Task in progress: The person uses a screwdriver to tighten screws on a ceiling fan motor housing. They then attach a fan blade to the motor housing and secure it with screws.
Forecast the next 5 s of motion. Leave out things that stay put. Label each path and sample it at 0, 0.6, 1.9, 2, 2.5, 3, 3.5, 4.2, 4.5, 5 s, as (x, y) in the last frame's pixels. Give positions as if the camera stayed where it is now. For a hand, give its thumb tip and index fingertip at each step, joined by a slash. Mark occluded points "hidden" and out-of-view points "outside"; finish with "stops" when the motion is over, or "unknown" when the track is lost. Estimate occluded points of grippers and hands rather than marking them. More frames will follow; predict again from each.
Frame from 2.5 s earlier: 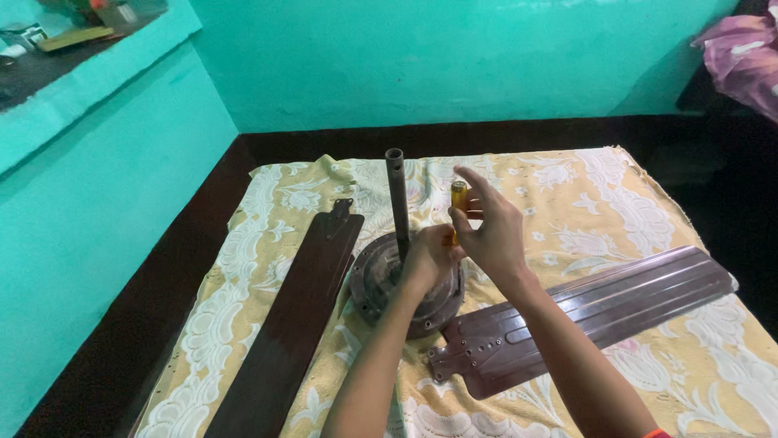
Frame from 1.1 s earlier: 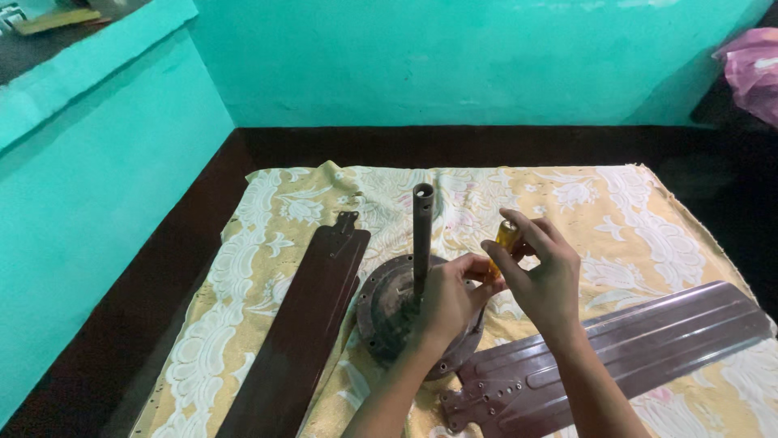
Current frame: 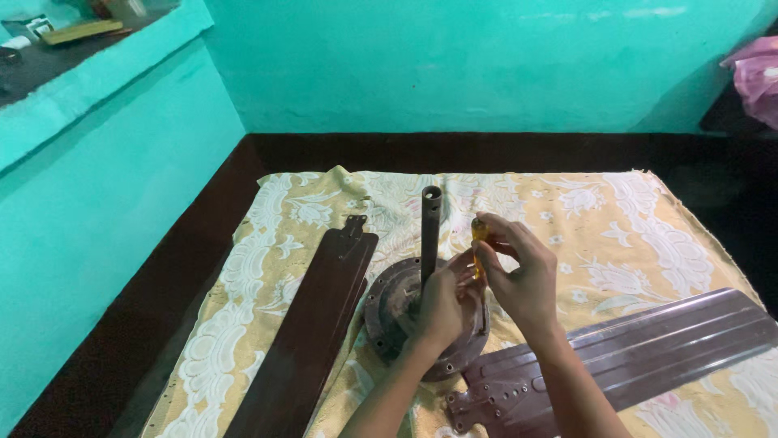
yellow-handled screwdriver: (479, 263) (501, 265) (499, 254) (500, 258) (504, 258) (497, 267) (492, 269) (499, 266) (494, 270) (495, 270)
left hand: (477, 275)/(486, 250) (507, 281)/(501, 270) (497, 276)/(505, 262) (501, 274)/(493, 263) (510, 283)/(499, 272) (502, 277)/(500, 267) (513, 282)/(506, 273) (507, 284)/(501, 273) (500, 283)/(504, 272) (508, 284)/(506, 270)
right hand: (477, 245)/(481, 213) (498, 243)/(502, 224) (486, 254)/(503, 207) (491, 248)/(507, 207) (484, 249)/(512, 218) (490, 251)/(496, 223) (489, 250)/(486, 225) (488, 249)/(507, 216) (500, 255)/(524, 203) (499, 256)/(498, 212)

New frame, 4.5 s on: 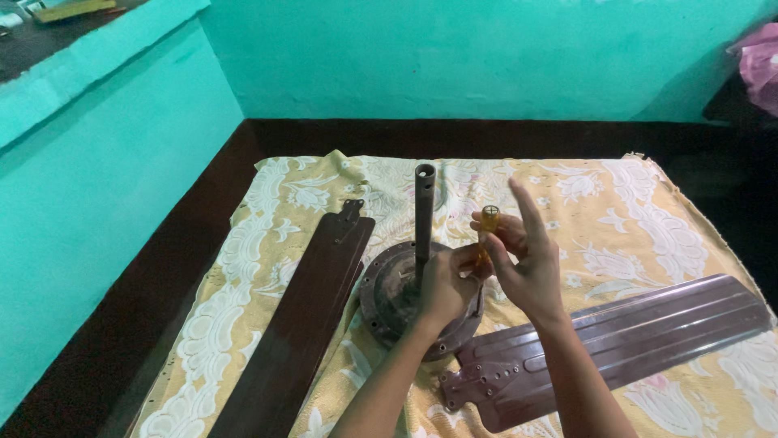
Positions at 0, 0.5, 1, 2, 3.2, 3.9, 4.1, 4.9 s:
right hand: (489, 238)/(514, 185) (488, 239)/(488, 195) (479, 240)/(483, 202) (477, 241)/(490, 195) (488, 242)/(496, 199) (481, 236)/(491, 202) stops

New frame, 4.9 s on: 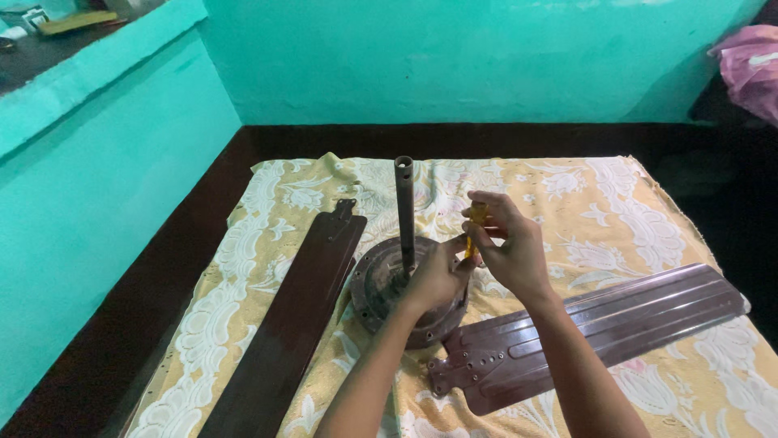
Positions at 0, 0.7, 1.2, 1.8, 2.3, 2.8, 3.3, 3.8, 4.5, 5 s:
yellow-handled screwdriver: (472, 241) (473, 242) (474, 237) (467, 240) (469, 240) (473, 240) (471, 241) (478, 241) (454, 251) (466, 249)
left hand: (476, 261)/(476, 254) (481, 256)/(476, 235) (481, 253)/(473, 243) (484, 255)/(467, 249) (480, 251)/(480, 241) (486, 248)/(484, 234) (484, 248)/(479, 240) (483, 257)/(484, 244) (474, 255)/(465, 243) (480, 261)/(464, 255)
right hand: (469, 226)/(473, 194) (475, 225)/(482, 174) (478, 220)/(488, 173) (467, 221)/(468, 188) (467, 222)/(459, 196) (475, 217)/(472, 193) (475, 226)/(460, 195) (484, 217)/(479, 192) (459, 234)/(444, 199) (465, 231)/(459, 193)

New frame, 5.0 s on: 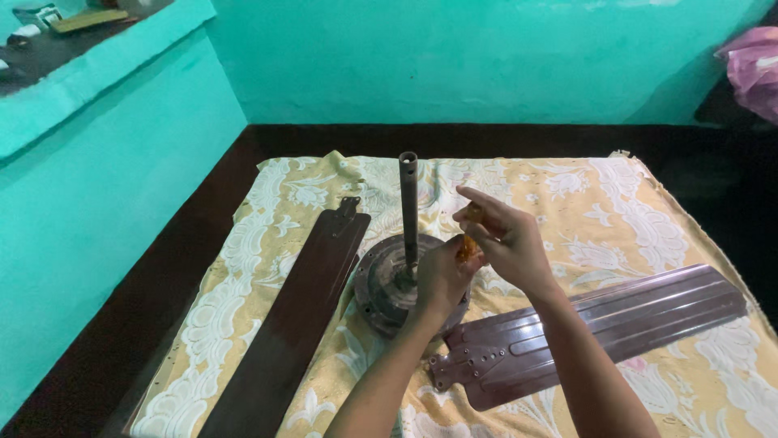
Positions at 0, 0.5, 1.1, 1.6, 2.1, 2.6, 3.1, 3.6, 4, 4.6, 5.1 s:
yellow-handled screwdriver: (468, 247) (471, 239) (467, 247) (479, 245) (461, 232) (448, 236) (452, 240) stops
left hand: (482, 259)/(466, 253) (487, 256)/(470, 251) (485, 256)/(485, 243) (500, 261)/(475, 258) (472, 253)/(463, 255) (450, 260)/(447, 256) (452, 267)/(449, 261) (454, 271)/(451, 268) (451, 270)/(448, 268) (453, 270)/(450, 266) (450, 268)/(449, 260)
right hand: (468, 228)/(462, 191) (478, 218)/(458, 205) (471, 230)/(456, 211) (482, 227)/(472, 201) (506, 223)/(504, 185) (466, 302)/(457, 303) (469, 294)/(463, 293) (468, 290)/(461, 284) (464, 295)/(460, 289) (459, 296)/(460, 287) (460, 286)/(481, 291)

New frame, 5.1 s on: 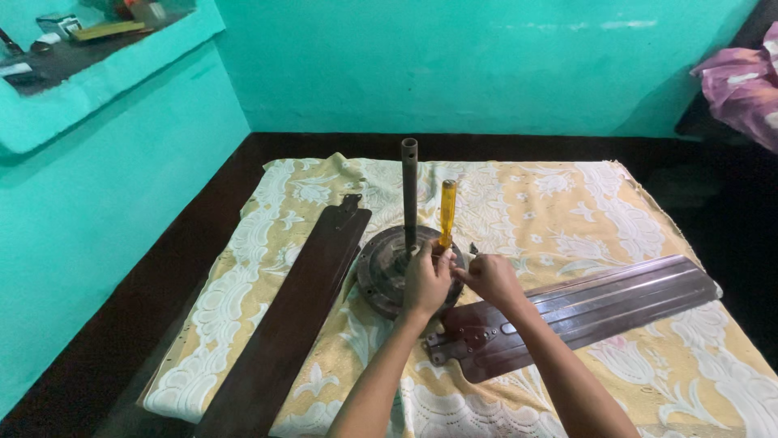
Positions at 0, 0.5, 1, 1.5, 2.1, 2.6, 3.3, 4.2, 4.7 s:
yellow-handled screwdriver: (446, 227) (446, 227) (446, 227) (446, 229) (439, 226) (432, 226) (399, 237) (359, 206) (371, 183)
small metal screw: hidden hidden hidden hidden hidden (466, 288) (455, 247) (436, 242) hidden
left hand: (447, 250)/(446, 244) (448, 249)/(446, 246) (447, 251)/(446, 248) (447, 251)/(446, 249) (443, 249)/(443, 247) (438, 247)/(438, 248) (422, 234)/(415, 246) (364, 217)/(378, 240) (378, 192)/(386, 199)
right hand: (456, 273)/(475, 278) (464, 278)/(461, 269) (459, 278)/(467, 272) (457, 278)/(470, 277) (467, 282)/(472, 288) (466, 291)/(472, 283) (459, 249)/(453, 240) (445, 238)/(438, 227) (423, 220)/(419, 219)

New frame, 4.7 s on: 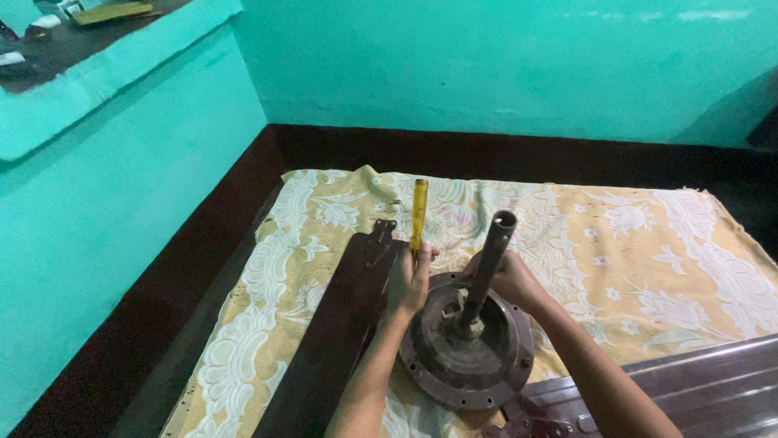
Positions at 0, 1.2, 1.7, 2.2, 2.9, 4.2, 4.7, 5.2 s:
yellow-handled screwdriver: (417, 232) (379, 267) (349, 297) (351, 303) (357, 304) (406, 319) (410, 316) (412, 315)
left hand: (425, 246)/(433, 251) (403, 278)/(402, 267) (370, 311)/(377, 301) (373, 317)/(381, 311) (377, 321)/(386, 313) (403, 340)/(402, 339) stops
right hand: (477, 277)/(471, 274) (500, 277)/(493, 266) (412, 348)/(400, 341) (413, 363)/(400, 356) (415, 337)/(404, 325) (411, 349)/(386, 302) (419, 343)/(391, 304) (419, 339)/(394, 306)

